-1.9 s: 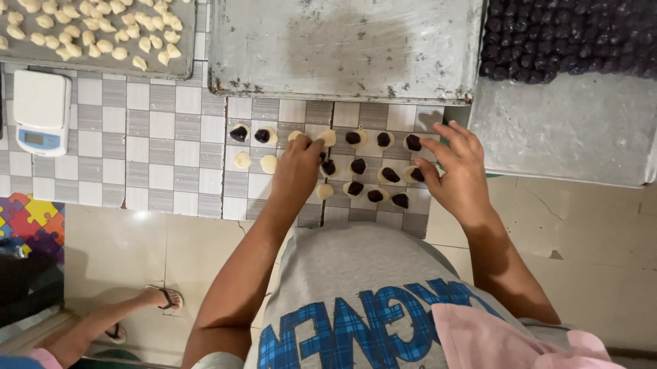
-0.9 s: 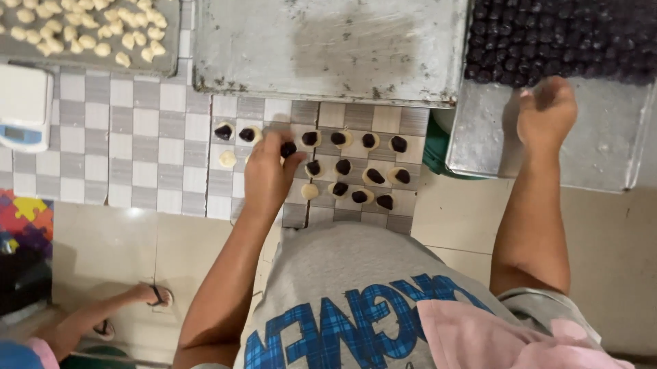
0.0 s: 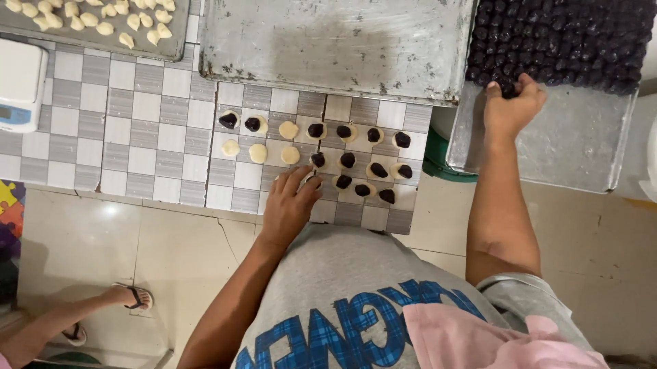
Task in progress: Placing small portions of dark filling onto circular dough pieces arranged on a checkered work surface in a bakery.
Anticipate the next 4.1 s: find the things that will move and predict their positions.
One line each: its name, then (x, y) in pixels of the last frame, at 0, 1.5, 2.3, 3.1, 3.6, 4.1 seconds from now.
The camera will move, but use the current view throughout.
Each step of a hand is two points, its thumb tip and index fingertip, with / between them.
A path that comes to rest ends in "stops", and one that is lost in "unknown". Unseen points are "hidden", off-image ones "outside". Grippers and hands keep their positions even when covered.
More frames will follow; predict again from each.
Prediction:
handful of dark filling portions: (510, 88) (470, 77) (419, 221) (286, 156) (272, 185) (253, 156)
dark filling portion: hidden (364, 126) (391, 106) (282, 133) stops
left hand: (318, 190)/(318, 178) (302, 169)/(307, 154) (389, 114)/(390, 104) (228, 140)/(222, 124) (208, 188)/(202, 169) (199, 189)/(188, 168)
right hand: (495, 83)/(520, 76) (470, 77)/(478, 70) (422, 212)/(422, 197) (292, 165)/(290, 152) (273, 195)/(271, 175) (254, 163)/(247, 155)

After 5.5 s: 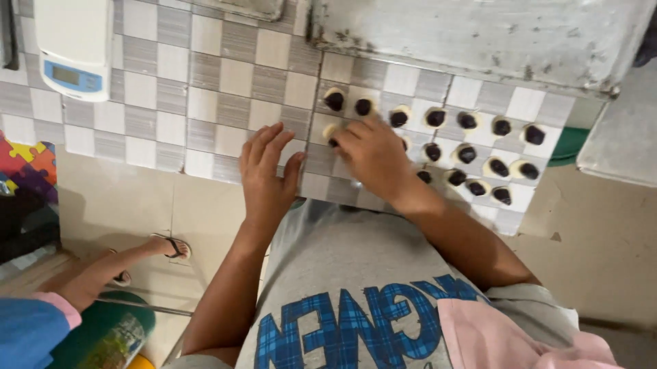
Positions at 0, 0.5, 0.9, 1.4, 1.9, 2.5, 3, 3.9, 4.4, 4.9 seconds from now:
round dough piece: (331, 133) (334, 135) (309, 150) (319, 137) (333, 112) (338, 99) (336, 92) (319, 102) (305, 124) (281, 123)
left hand: (300, 151)/(291, 133) (263, 153)/(266, 133) (305, 160)/(317, 129) (316, 145)/(320, 120) (318, 125)/(325, 99) (327, 112)/(329, 84) (327, 99)/(325, 82) (310, 88)/(326, 92) (293, 102)/(314, 123) (257, 104)/(286, 124)
right hand: (335, 145)/(338, 138) (335, 140)/(342, 129) (316, 160)/(320, 151) (312, 148)/(321, 132) (333, 113)/(337, 99) (340, 103)/(347, 86) (334, 101)/(341, 72) (313, 111)/(308, 78) (299, 130)/(301, 105) (282, 134)/(285, 119)

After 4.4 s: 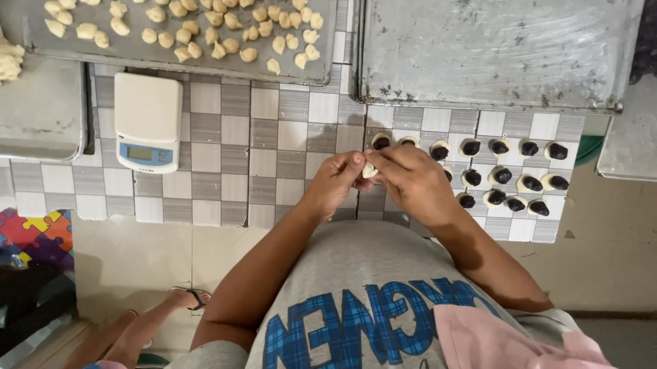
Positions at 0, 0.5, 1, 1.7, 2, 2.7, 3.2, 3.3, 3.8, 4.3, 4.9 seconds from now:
round dough piece: (370, 169) (344, 171) (332, 164) (335, 153) (328, 149) (332, 153) (330, 152) (328, 152) (323, 151) (332, 150) (333, 157)
left hand: (360, 152)/(373, 166) (329, 158)/(345, 170) (333, 176)/(334, 152) (323, 167)/(322, 149) (305, 164)/(303, 144) (304, 161)/(304, 150) (303, 161)/(303, 150) (302, 160)/(303, 149) (294, 156)/(291, 139) (297, 156)/(295, 138) (296, 154)/(296, 143)
right hand: (369, 175)/(371, 154) (348, 180)/(349, 167) (335, 174)/(341, 161) (339, 156)/(343, 153) (329, 161)/(329, 150) (326, 160)/(332, 143) (325, 162)/(326, 137) (319, 146)/(324, 111) (298, 126)/(306, 83) (331, 153)/(331, 130) (341, 156)/(333, 145)

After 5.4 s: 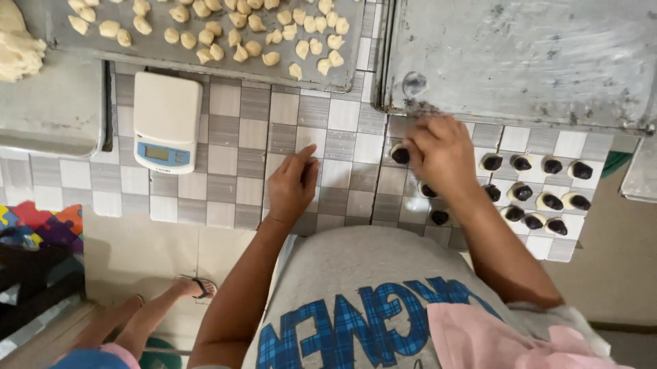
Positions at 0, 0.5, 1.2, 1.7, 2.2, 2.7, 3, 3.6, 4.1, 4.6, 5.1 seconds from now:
round dough piece with dark filling: (400, 155) (399, 159) (400, 187) (394, 187) (386, 188) (386, 190) (386, 176) (356, 155) (359, 150) stops
left hand: (318, 160)/(317, 150) (358, 176)/(359, 155) (397, 200)/(401, 164) (390, 197)/(388, 185) (391, 201)/(386, 177) (379, 193)/(378, 179) (378, 192)/(383, 169) (324, 168)/(313, 138) (302, 156)/(294, 133) (301, 154)/(296, 133) (302, 154)/(299, 136)
right hand: (410, 138)/(408, 130) (399, 173)/(407, 151) (398, 190)/(404, 175) (395, 188)/(401, 178) (392, 193)/(396, 175) (395, 196)/(387, 177) (393, 176)/(389, 166) (361, 158)/(348, 158) (365, 157)/(363, 152) (358, 155)/(363, 145) (354, 156)/(359, 144)

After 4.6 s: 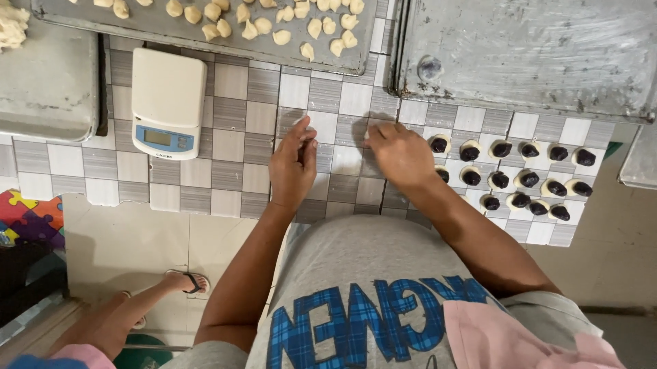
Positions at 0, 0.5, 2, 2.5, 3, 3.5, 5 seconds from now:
round dough piece with dark filling: (369, 136) (366, 137) (368, 136) (366, 140) (578, 9) (434, 38) (434, 38)
round dough piece with dark filling: (438, 145) (438, 145) (438, 145) (438, 145) (438, 145) (437, 146) (412, 170)
left hand: (310, 141)/(306, 119) (311, 141)/(309, 122) (314, 139)/(316, 121) (314, 141)/(316, 121) (314, 139)/(315, 124) (318, 143)/(317, 122) (411, 184)/(400, 163)
right hand: (366, 142)/(371, 132) (362, 143)/(368, 131) (370, 140)/(376, 118) (374, 146)/(376, 132) (561, 20)/(561, 16) (433, 153)/(447, 139) (417, 174)/(414, 151)

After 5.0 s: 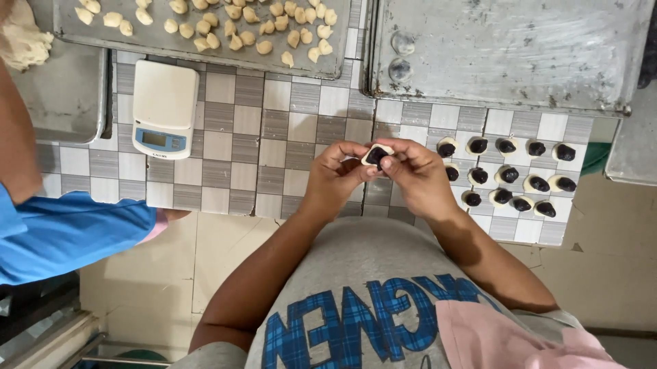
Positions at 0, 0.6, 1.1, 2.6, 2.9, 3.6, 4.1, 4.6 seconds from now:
round dough piece with dark filling: (377, 156) (358, 148) (355, 153) (344, 127) (346, 131) (338, 127) (349, 130) (368, 153)
left hand: (377, 170)/(368, 152) (358, 158)/(354, 135) (354, 157)/(355, 136) (294, 141)/(282, 115) (293, 140)/(284, 115) (291, 142)/(282, 115) (317, 150)/(312, 120) (366, 163)/(365, 142)
right hand: (381, 159)/(378, 138) (367, 154)/(361, 141) (366, 159)/(353, 146) (341, 140)/(346, 121) (345, 140)/(347, 132) (331, 121)/(340, 91) (354, 133)/(343, 119) (385, 148)/(365, 138)

